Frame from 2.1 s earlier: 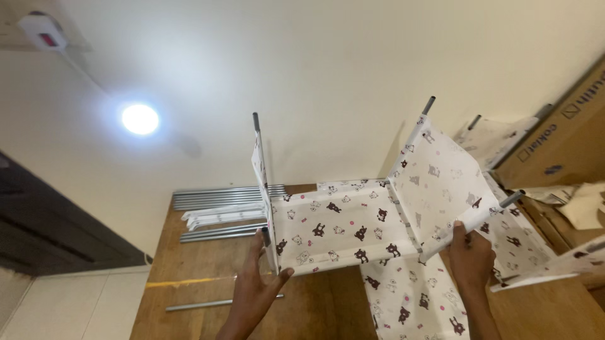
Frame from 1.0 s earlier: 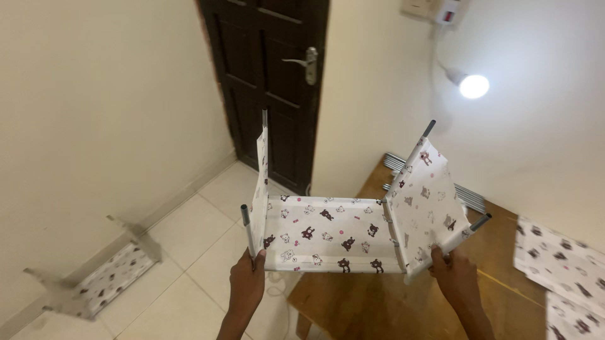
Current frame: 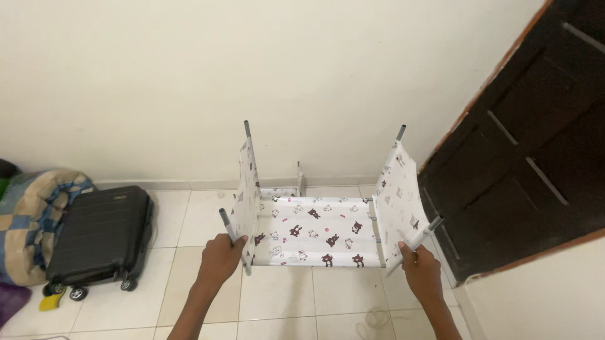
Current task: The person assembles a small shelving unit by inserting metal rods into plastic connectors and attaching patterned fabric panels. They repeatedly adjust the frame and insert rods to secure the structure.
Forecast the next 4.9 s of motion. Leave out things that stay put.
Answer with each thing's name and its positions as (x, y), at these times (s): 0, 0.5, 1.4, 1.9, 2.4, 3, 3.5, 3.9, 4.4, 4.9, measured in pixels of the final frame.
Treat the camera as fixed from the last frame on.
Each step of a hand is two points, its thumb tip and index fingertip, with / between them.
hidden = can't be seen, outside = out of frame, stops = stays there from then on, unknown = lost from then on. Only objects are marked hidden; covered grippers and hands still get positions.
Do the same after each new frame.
bear-print fabric shelf tier with rods: (317, 230) (263, 180) (259, 167) (260, 179) (259, 199) (260, 206) (267, 201) stops
bear-print fabric shelf tier with rods: (281, 192) (281, 192) (281, 192) (281, 192) (281, 192) (281, 192) (281, 192) (284, 219) (281, 221) (278, 222)
left hand: (244, 238)/(232, 257) (198, 193)/(193, 209) (211, 175)/(210, 185) (222, 188)/(221, 194) (226, 190)/(221, 198) (225, 196)/(224, 200) (226, 217)/(225, 210) (233, 218)/(234, 216) stops
right hand: (400, 246)/(404, 258) (332, 186)/(338, 195) (316, 175)/(319, 185) (313, 187)/(316, 198) (307, 190)/(318, 183) (243, 212)/(232, 204) stops

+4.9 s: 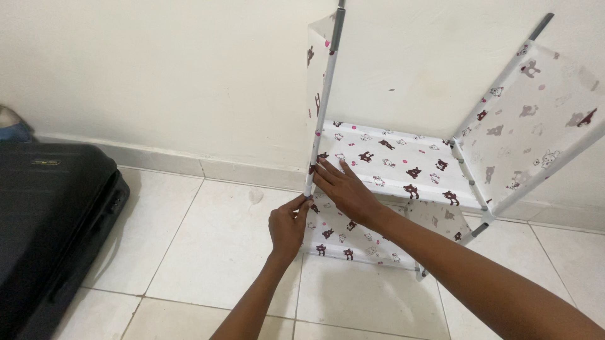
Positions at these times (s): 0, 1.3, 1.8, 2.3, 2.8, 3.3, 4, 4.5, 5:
bear-print fabric shelf tier with rods: (354, 241) (355, 240) (355, 239) (354, 240) (352, 237) (384, 238) (363, 229) (376, 226) (375, 229)
left hand: (311, 202)/(308, 195) (307, 200)/(308, 194) (308, 199)/(307, 193) (313, 191)/(303, 174) (313, 194)/(306, 176) (374, 208)/(367, 177) (525, 225)/(497, 209) (529, 193)/(506, 193) (524, 208)/(504, 203)
right hand: (339, 189)/(311, 171) (339, 190)/(311, 173) (339, 194)/(311, 173) (337, 197)/(312, 175) (335, 192)/(313, 176) (400, 199)/(414, 176) (479, 234)/(481, 226) (477, 231)/(474, 229) (475, 233)/(470, 237)

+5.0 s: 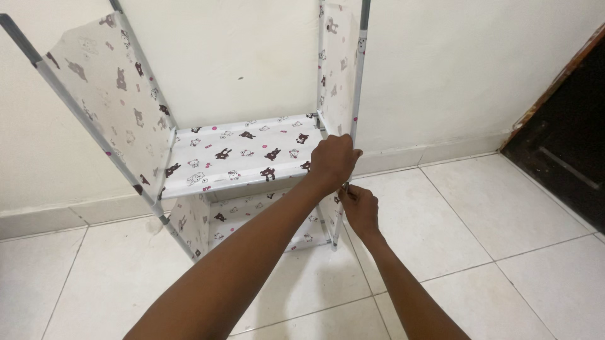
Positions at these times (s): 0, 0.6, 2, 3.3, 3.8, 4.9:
bear-print fabric shelf tier with rods: (244, 154) (243, 153) (254, 165) (238, 171) (239, 163) (243, 145)
bear-print fabric shelf tier with rods: (244, 217) (245, 214) (250, 236) (252, 245) (244, 236) (230, 222)
left hand: (361, 153)/(346, 155) (359, 157)/(345, 157) (352, 219)/(339, 214) (132, 163)/(136, 158) (157, 153)/(166, 157) (170, 212)/(169, 187)
right hand: (340, 189)/(341, 194) (339, 188)/(338, 192) (380, 120)/(365, 116) (264, 202)/(254, 188) (272, 204)/(267, 155) (197, 203)/(171, 161)

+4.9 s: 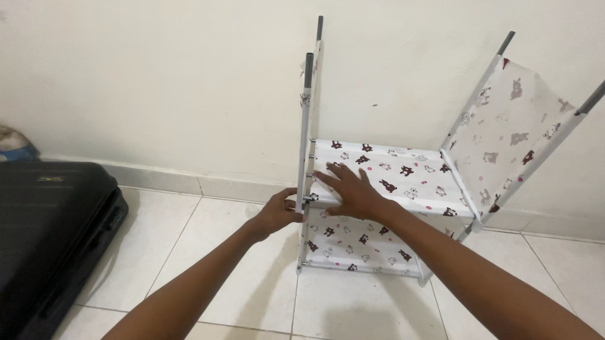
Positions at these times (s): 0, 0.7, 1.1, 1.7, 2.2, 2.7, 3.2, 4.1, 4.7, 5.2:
bear-print fabric shelf tier with rods: (359, 246) (355, 247) (350, 242) (347, 241) (343, 241) (342, 244) (340, 243) (337, 244) (333, 239) (332, 236)
left hand: (305, 219)/(303, 194) (311, 207)/(309, 209) (308, 206)/(309, 207) (306, 204)/(306, 213) (303, 201)/(305, 214) (299, 200)/(306, 205) (300, 203)/(307, 203) (301, 205)/(299, 193) (302, 197)/(295, 175) (302, 197)/(293, 175)
right hand: (329, 217)/(318, 173) (318, 211)/(304, 185) (314, 201)/(301, 176) (323, 191)/(306, 176) (320, 191)/(304, 177) (321, 192)/(304, 177) (310, 193)/(299, 173) (311, 192)/(298, 178) (307, 195)/(302, 185) (308, 195)/(300, 184)

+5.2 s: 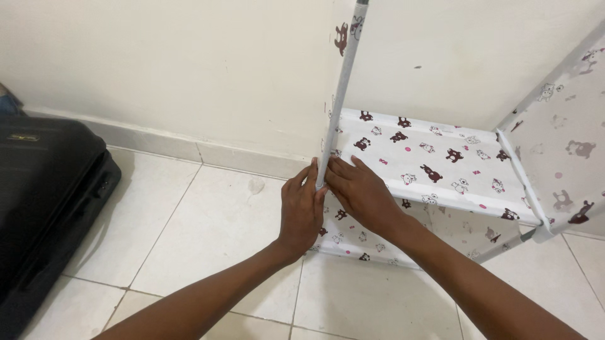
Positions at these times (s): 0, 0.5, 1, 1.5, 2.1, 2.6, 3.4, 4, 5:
bear-print fabric shelf tier with rods: (430, 163) (428, 169) (432, 164) (429, 168) (426, 167) (446, 168) (437, 172) (445, 175) (448, 177)
bear-print fabric shelf tier with rods: (359, 241) (357, 239) (356, 245) (362, 249) (358, 248) (385, 240) (454, 252) (503, 281) outside
left hand: (324, 188)/(314, 161) (312, 199)/(313, 179) (317, 203)/(317, 189) (320, 198)/(316, 168) (317, 200)/(312, 172) (460, 267)/(479, 224) (580, 242)/(579, 227) (575, 234)/(571, 227) (577, 236)/(576, 225)
right hand: (331, 187)/(323, 173) (329, 189)/(317, 168) (317, 195)/(316, 183) (318, 191)/(318, 183) (316, 197)/(316, 183) (480, 250)/(488, 259) (537, 250)/(541, 244) (536, 251)/(536, 249) (539, 250)/(539, 244)

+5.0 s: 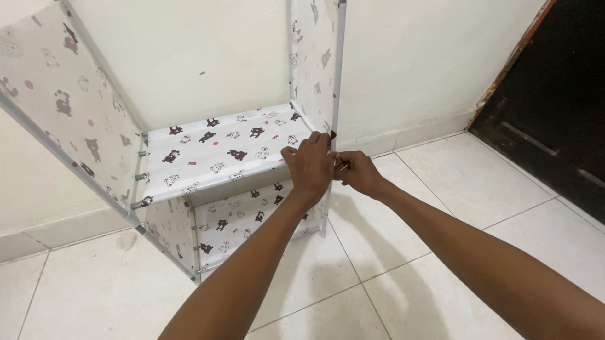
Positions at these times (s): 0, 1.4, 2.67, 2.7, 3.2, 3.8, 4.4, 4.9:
bear-print fabric shelf tier with rods: (222, 153) (214, 142) hidden hidden hidden hidden hidden hidden
left hand: (333, 154)/(328, 146) (313, 148)/(314, 131) unknown
right hand: (333, 173)/(332, 169) (342, 157)/(351, 162) unknown

